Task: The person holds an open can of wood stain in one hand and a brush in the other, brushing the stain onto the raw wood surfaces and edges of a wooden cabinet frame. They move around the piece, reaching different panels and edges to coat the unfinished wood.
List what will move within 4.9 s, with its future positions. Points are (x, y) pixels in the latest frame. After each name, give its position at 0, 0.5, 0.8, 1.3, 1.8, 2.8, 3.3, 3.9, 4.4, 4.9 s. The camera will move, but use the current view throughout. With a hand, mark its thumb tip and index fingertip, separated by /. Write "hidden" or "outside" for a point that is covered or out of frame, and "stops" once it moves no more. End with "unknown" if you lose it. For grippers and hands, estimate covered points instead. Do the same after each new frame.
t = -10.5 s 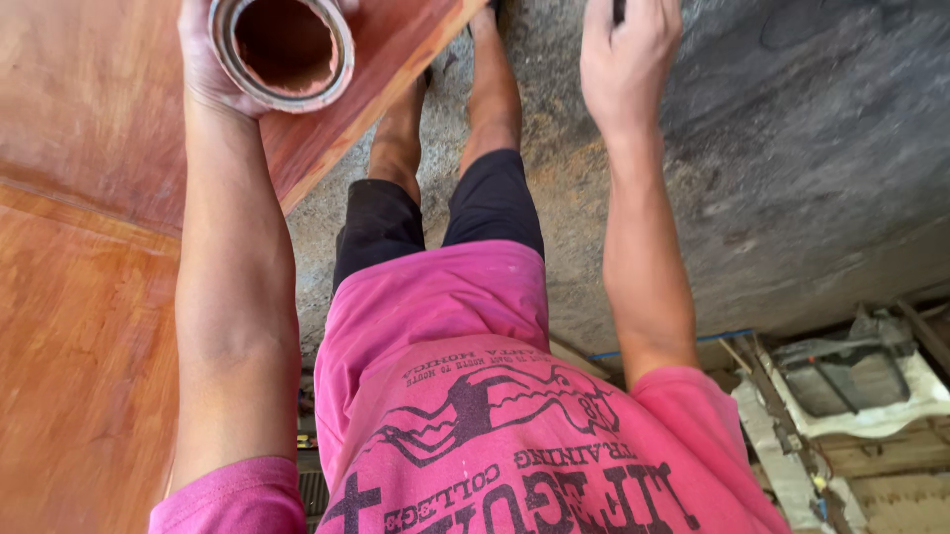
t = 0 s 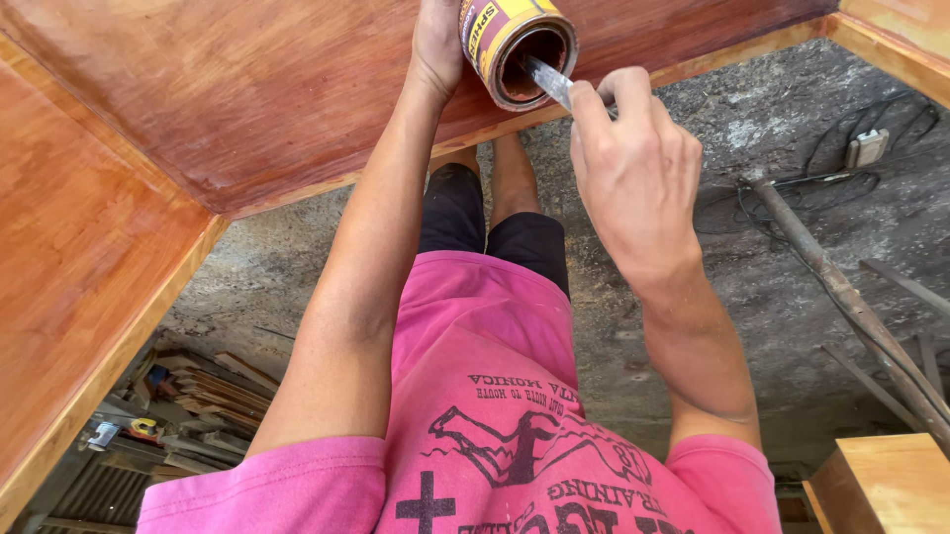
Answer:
open yellow-labeled can: hidden hidden hidden (463, 40) (442, 35) (439, 35) (434, 35) (434, 34) (435, 30) (435, 26)
narrow putty knife with dark handle: (561, 88) (563, 66) (587, 124) (750, 109) (722, 79) (734, 67) (735, 76) (737, 90) (750, 99) (669, 138)
right hand: (583, 118)/(584, 92) (586, 89)/(581, 64) (610, 158)/(616, 114) (730, 136)/(762, 99) (697, 114)/(729, 78) (703, 108)/(730, 67) (708, 115)/(736, 78) (709, 127)/(743, 86) (724, 135)/(756, 95) (715, 104)/(736, 68)

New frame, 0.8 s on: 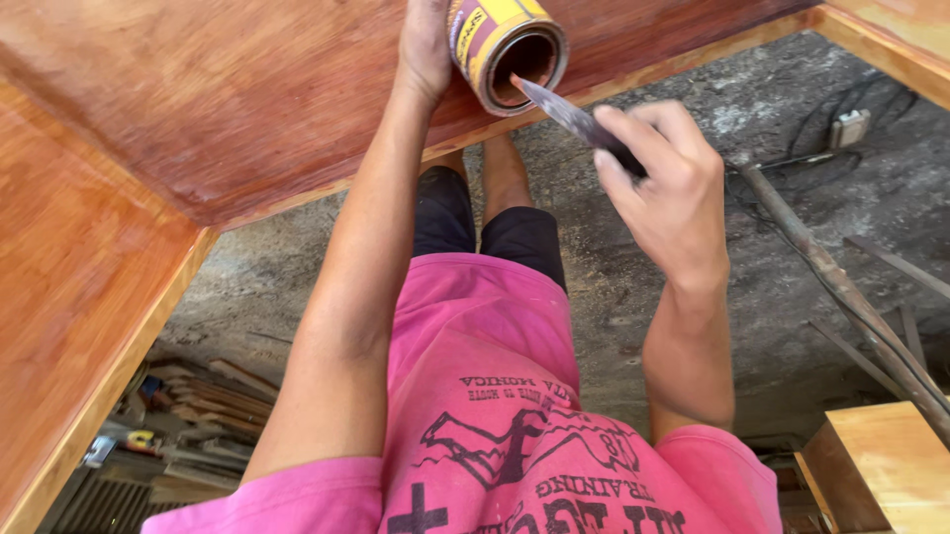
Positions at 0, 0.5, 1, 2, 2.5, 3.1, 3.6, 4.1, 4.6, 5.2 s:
open yellow-labeled can: hidden (448, 38) (427, 34) (424, 34) (419, 35) (419, 33) (419, 29) (420, 25) (447, 18) (431, 164)
narrow putty knife with dark handle: (579, 122) (737, 97) (708, 68) (720, 55) (720, 63) (723, 78) (736, 86) (658, 129) (590, 166) (548, 210)
right hand: (602, 155)/(607, 111) (718, 125)/(749, 87) (684, 103)/(715, 66) (690, 96)/(715, 55) (695, 104)/(722, 66) (697, 116)/(730, 74) (711, 123)/(743, 83) (702, 93)/(722, 56) (588, 195)/(582, 182) (541, 227)/(537, 216)

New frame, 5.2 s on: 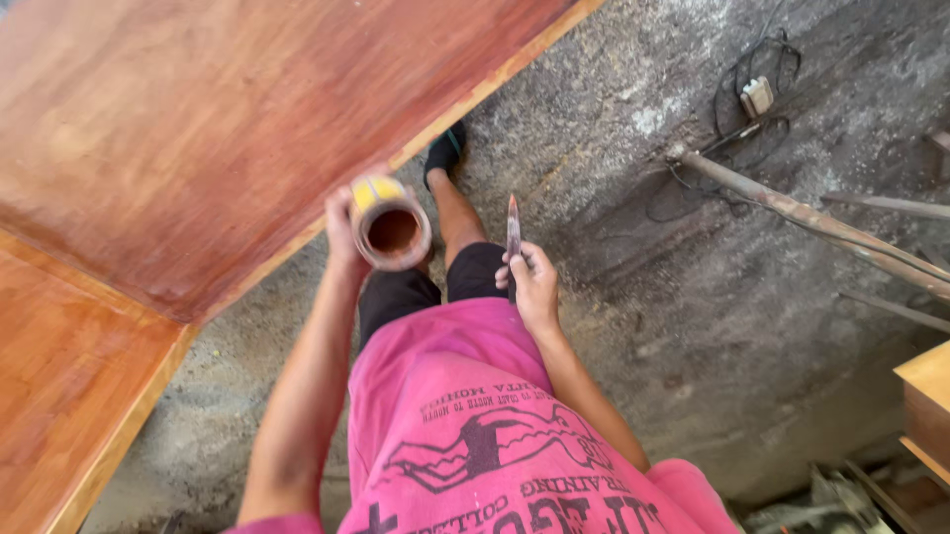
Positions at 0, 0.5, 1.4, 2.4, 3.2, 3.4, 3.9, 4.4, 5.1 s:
open yellow-labeled can: (387, 223) (338, 318) (415, 269) (599, 168) outside outside outside outside (649, 92)
narrow putty knife with dark handle: (514, 240) (465, 213) (638, 210) (755, 156) outside outside outside outside outside
left hand: (344, 180)/(390, 160) (298, 300)/(341, 277) (383, 248)/(429, 229) (584, 145)/(633, 152) outside outside outside (707, 19)/outside (620, 157)/(627, 91)
right hand: (513, 257)/(506, 249) (468, 244)/(463, 226) (624, 239)/(630, 219) (740, 186)/(738, 170) outside outside outside outside outside

